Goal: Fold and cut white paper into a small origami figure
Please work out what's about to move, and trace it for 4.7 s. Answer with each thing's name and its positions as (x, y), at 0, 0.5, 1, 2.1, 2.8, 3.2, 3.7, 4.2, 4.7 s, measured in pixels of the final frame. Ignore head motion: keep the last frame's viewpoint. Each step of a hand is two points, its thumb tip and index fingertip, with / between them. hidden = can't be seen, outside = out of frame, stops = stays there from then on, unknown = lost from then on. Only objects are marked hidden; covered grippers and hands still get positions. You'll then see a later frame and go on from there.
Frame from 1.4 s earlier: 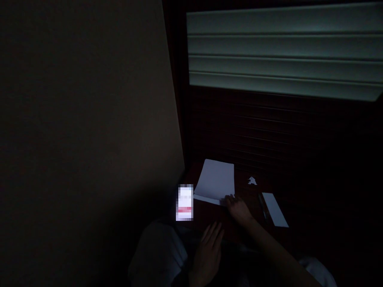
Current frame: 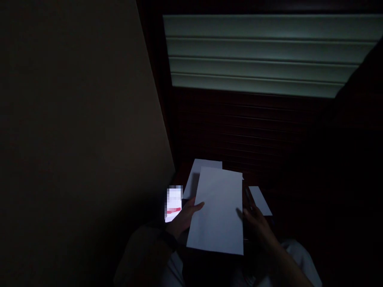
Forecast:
white paper sheet: (218, 209) (225, 213) (232, 227) (221, 232) (228, 223) (230, 241) (233, 239) (234, 242) (235, 248)
left hand: (203, 203)/(206, 197) (208, 208)/(211, 208) (212, 213)/(215, 212) (207, 208)/(207, 210) (219, 195)/(215, 184) (219, 203)/(218, 198) (222, 205)/(220, 199) stops
right hand: (247, 213)/(247, 203) (248, 217)/(242, 214) (254, 222)/(247, 213) (242, 263)/(234, 243) (239, 209)/(236, 198) (241, 222)/(240, 209) (244, 208)/(247, 198) (247, 207)/(248, 209) (247, 207)/(245, 205)

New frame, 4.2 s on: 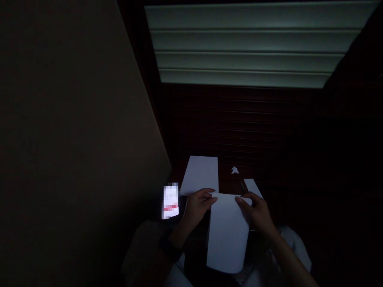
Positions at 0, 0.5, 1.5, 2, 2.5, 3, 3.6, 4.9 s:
white paper sheet: (229, 233) (230, 238) (231, 241) (231, 241) (227, 238) (227, 237) (230, 238) (225, 236)
left hand: (216, 198)/(215, 191) (217, 198)/(216, 192) (217, 200)/(218, 195) (218, 199)/(218, 195) (213, 195)/(214, 192) (212, 194)/(212, 190) (213, 194)/(212, 189) (207, 192)/(207, 189)
right hand: (240, 199)/(241, 201) (240, 199)/(239, 198) (239, 199)/(239, 199) (239, 199)/(240, 196) (245, 197)/(246, 199) (246, 194)/(245, 198) (246, 194)/(243, 198) (242, 199)/(239, 204)

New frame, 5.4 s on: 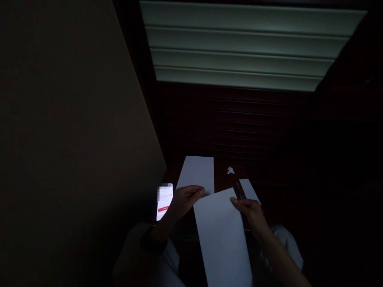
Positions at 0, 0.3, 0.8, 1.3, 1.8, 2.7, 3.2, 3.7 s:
white paper sheet: (223, 239) (218, 249) (215, 244) (216, 247) (215, 249) (204, 224) (204, 229) (204, 221)
left hand: (203, 192)/(205, 190) (222, 202)/(220, 204) (213, 194)/(209, 199) (216, 201)/(211, 203) (213, 211)/(213, 208) (204, 210)/(204, 210) (211, 211)/(213, 211) (203, 202)/(205, 203)
right hand: (234, 202)/(235, 212) (221, 211)/(229, 223) (223, 213)/(232, 225) (223, 217)/(235, 228) (228, 224)/(242, 234) (242, 211)/(239, 210) (220, 215)/(219, 223) (241, 216)/(245, 228)

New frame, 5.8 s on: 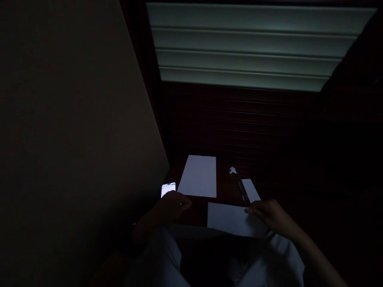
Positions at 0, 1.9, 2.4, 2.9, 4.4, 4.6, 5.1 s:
white paper sheet: (236, 220) (223, 213) (224, 214) (232, 210) (218, 208) stops
left hand: (191, 205)/(194, 207) (217, 204)/(220, 209) (218, 211)/(217, 219) (195, 200)/(199, 198) (200, 190)/(202, 193) (199, 192)/(202, 195) (198, 193)/(202, 195)
right hand: (250, 209)/(249, 216) (239, 211)/(231, 207) (245, 215)/(234, 213) (253, 204)/(251, 210) (243, 206)/(236, 203) (241, 207)/(235, 209) (244, 203)/(240, 210)

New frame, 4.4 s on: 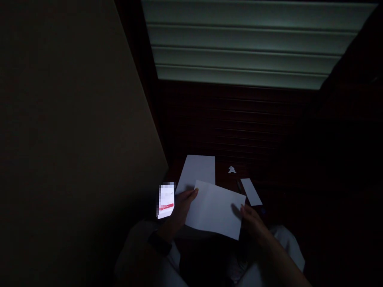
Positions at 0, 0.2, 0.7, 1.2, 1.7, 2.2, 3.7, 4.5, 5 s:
white paper sheet: (216, 209) (216, 210) (218, 210) (219, 208) (221, 203) (205, 200) (201, 204) (205, 198) (205, 199)
left hand: (197, 190)/(200, 193) (197, 193)/(200, 196) (196, 194)/(200, 195) (194, 195)/(194, 189) (201, 206)/(198, 211) (201, 216)/(197, 215) (197, 219)/(193, 220) (199, 211)/(196, 210) (197, 209)/(194, 211)
right hand: (241, 207)/(234, 204) (239, 208)/(233, 209) (242, 204)/(238, 211) (249, 206)/(242, 193) (242, 201)/(248, 211) (224, 195)/(226, 191) (230, 198)/(229, 197) (210, 225)/(206, 211) (226, 209)/(224, 199)

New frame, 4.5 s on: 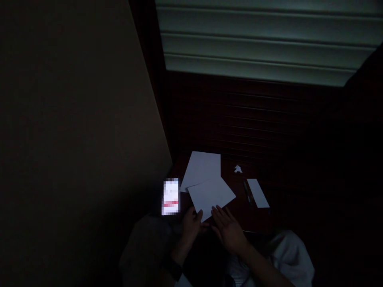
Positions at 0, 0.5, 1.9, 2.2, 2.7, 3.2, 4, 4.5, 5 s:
white paper sheet: (211, 197) (210, 197) (212, 195) (212, 195) (211, 195) (219, 193) (218, 190) (212, 191) (210, 183)
left hand: (205, 209)/(201, 208) (203, 207)/(199, 209) (201, 233)/(205, 218) (200, 235)/(204, 219) (198, 237)/(203, 220) (199, 230)/(199, 213) (205, 201)/(204, 198) (200, 199)/(199, 196) (197, 196)/(193, 190)
right hand: (216, 225)/(212, 210) (232, 210)/(230, 199) (236, 209)/(234, 198) (236, 207)/(234, 198) (233, 192)/(232, 191) (239, 195)/(241, 197) unknown

